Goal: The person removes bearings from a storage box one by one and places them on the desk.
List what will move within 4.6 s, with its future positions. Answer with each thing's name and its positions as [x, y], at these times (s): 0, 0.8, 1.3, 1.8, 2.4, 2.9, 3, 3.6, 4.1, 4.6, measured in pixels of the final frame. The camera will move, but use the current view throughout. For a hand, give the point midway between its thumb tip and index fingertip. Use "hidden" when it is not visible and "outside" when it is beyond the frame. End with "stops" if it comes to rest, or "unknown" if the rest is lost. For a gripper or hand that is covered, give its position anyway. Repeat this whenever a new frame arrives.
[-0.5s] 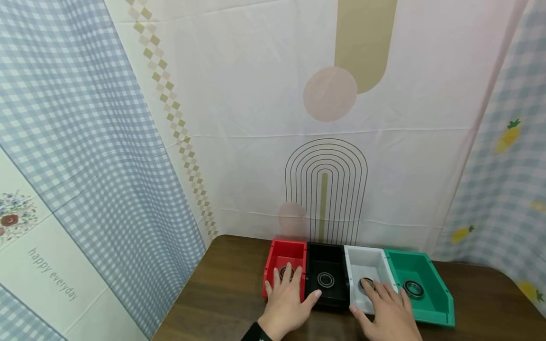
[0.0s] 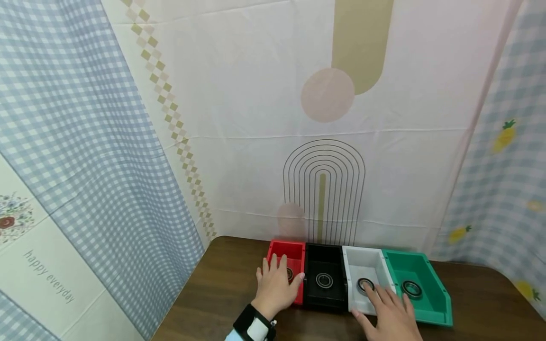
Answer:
left hand: [296, 266] [276, 259] stops
right hand: [359, 297] [363, 290] [356, 289] [346, 288] [323, 283] [307, 282] [304, 281] [292, 278] [288, 274] [287, 279]

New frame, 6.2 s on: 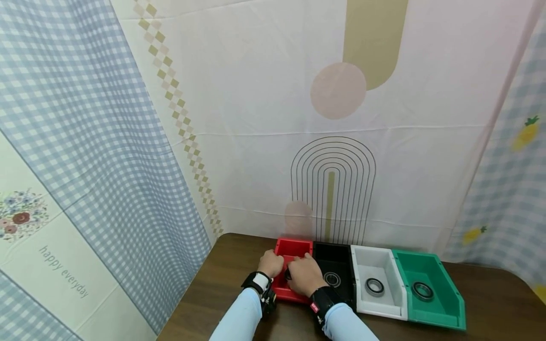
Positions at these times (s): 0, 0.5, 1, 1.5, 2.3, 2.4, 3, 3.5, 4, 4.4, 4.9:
metal ball bearing with black seal: [289, 275] [289, 273] [290, 287] [287, 309] [286, 327] stops
right hand: [293, 279] [288, 272] [287, 288] [284, 312] [282, 330] [282, 332] [277, 332] [277, 332] [276, 328] [290, 312] [322, 280]

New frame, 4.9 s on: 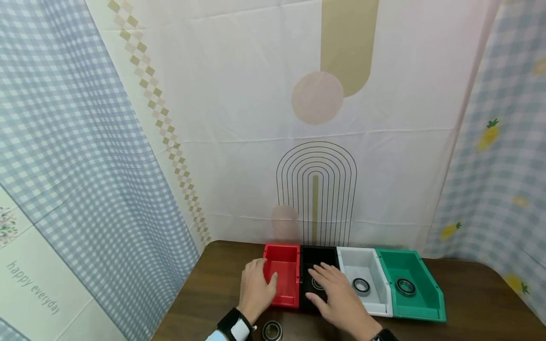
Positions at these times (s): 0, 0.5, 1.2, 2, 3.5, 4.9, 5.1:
left hand: [274, 266] [282, 279] [293, 270] [305, 262] stops
right hand: [310, 281] [322, 281] [324, 283] [329, 281] [315, 283] stops

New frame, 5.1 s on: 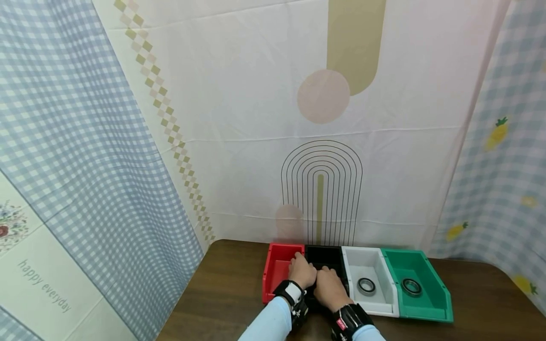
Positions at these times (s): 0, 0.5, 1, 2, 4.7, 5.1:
metal ball bearing with black seal: hidden hidden [317, 278] [326, 300] [323, 329] [327, 332]
right hand: [320, 286] [320, 286] [320, 281] [320, 305] [316, 323] [350, 280]

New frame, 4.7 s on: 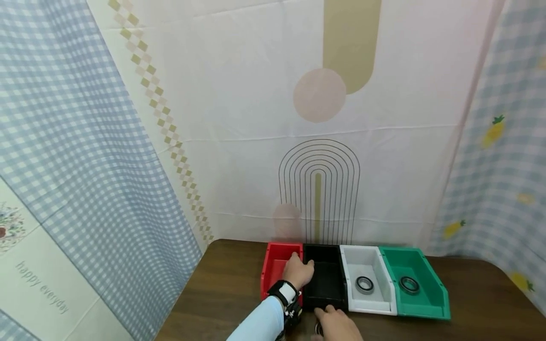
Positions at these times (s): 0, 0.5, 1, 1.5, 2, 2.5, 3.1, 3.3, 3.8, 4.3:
left hand: [305, 255] [308, 257] [313, 261] [325, 260] [345, 256] stops
right hand: [315, 322] [348, 279] [362, 277] [365, 280] [365, 281] [367, 280] [365, 278] stops

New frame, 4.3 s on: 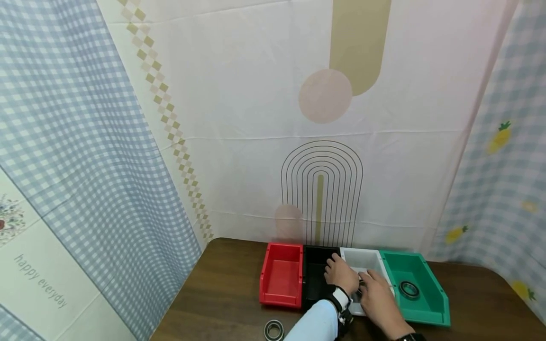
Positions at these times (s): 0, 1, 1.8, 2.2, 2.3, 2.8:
metal ball bearing with black seal: [362, 285] hidden [359, 284] [360, 283] [361, 284] [366, 301]
right hand: [361, 281] [358, 288] [357, 286] [360, 281] [361, 281] [363, 299]

